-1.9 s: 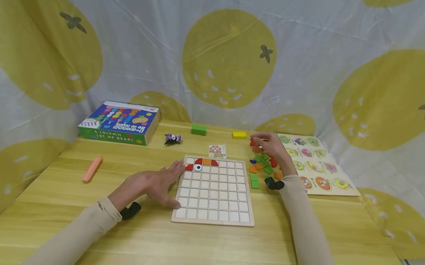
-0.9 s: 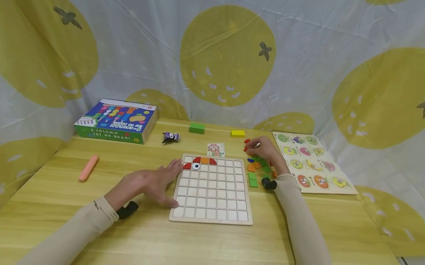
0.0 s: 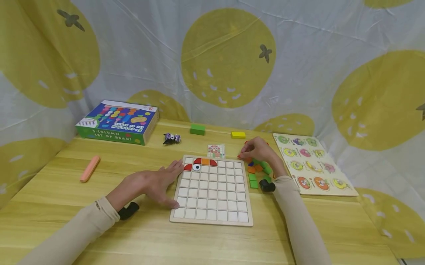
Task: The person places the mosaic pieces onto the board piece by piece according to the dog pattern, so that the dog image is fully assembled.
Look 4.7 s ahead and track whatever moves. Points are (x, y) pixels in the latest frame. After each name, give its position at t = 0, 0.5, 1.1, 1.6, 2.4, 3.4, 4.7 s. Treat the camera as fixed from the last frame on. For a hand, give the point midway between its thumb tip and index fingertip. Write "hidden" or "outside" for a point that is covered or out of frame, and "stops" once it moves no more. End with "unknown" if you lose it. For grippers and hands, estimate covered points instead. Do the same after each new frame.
red triangle mosaic piece: (239, 157) (224, 159) (208, 168) stops
round white eye mosaic piece: hidden (260, 146) (260, 146) (260, 146) (260, 146) (260, 146) (252, 154)
right hand: (236, 156) (221, 159) (205, 167) (201, 167) (216, 156) (258, 145) (247, 156)

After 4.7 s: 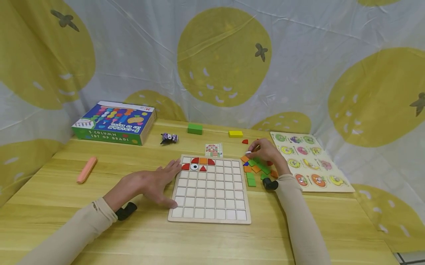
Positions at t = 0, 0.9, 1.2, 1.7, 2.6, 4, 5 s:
round white eye mosaic piece: (249, 153) (241, 148) (234, 152) (218, 165) (211, 168) stops
right hand: (244, 155) (238, 148) (229, 152) (214, 163) (208, 165) (255, 151) (257, 157)

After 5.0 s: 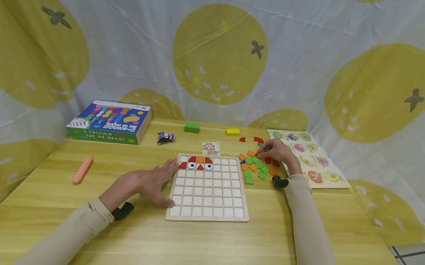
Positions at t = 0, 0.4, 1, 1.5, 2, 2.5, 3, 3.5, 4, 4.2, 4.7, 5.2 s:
red quarter-circle mosaic piece: (258, 155) (253, 151) (229, 161) (219, 169) stops
green square mosaic piece: (258, 163) (258, 163) (258, 163) (258, 163) (258, 163) (258, 163) (258, 163) (258, 163) (256, 163) (255, 161) (255, 158) (217, 160)
right hand: (254, 155) (248, 151) (223, 158) (213, 164) (213, 167) (220, 157) (249, 155) (253, 160) (251, 161) (252, 162) (252, 158) (214, 160)

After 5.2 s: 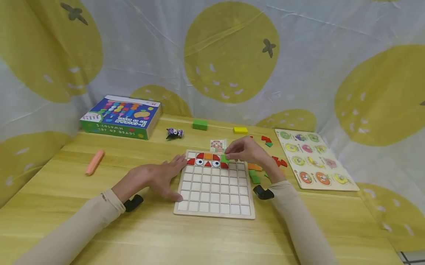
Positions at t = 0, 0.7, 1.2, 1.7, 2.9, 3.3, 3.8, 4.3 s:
green square mosaic piece: (224, 158) (195, 168) (190, 169) stops
right hand: (222, 158) (191, 166) (187, 167) (188, 166) (186, 169) (216, 156) (268, 156) (270, 160)

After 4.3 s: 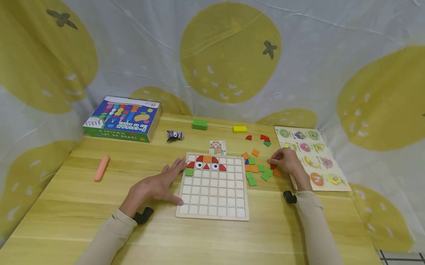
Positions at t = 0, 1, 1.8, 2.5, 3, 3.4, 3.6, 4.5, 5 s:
red quarter-circle mosaic piece: (270, 161) (220, 173) (199, 174) stops
red quarter-circle mosaic piece: (281, 165) (281, 165) (281, 165) (281, 165) (281, 165) (281, 165) (281, 165) (279, 167) (260, 169)
right hand: (267, 161) (215, 170) (195, 172) (193, 172) (231, 161) (262, 162) (271, 164) (276, 166) (256, 166)

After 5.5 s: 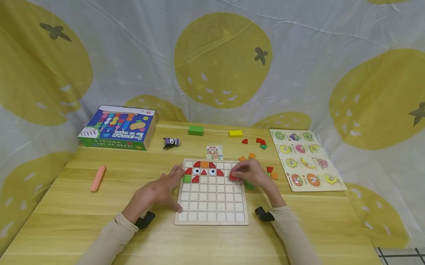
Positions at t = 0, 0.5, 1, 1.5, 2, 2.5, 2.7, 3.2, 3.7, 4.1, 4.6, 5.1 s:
red quarter-circle mosaic piece: (233, 177) (215, 180) (212, 180) stops
green square mosaic piece: (258, 171) (258, 171) (258, 171) (258, 171) (258, 171) (259, 173) (259, 173) (256, 172) (225, 178) (221, 180) stops
right hand: (227, 175) (210, 177) (208, 178) (228, 170) (253, 171) (255, 174) (255, 175) (253, 170) (221, 176) (218, 177) (219, 179) (234, 168)

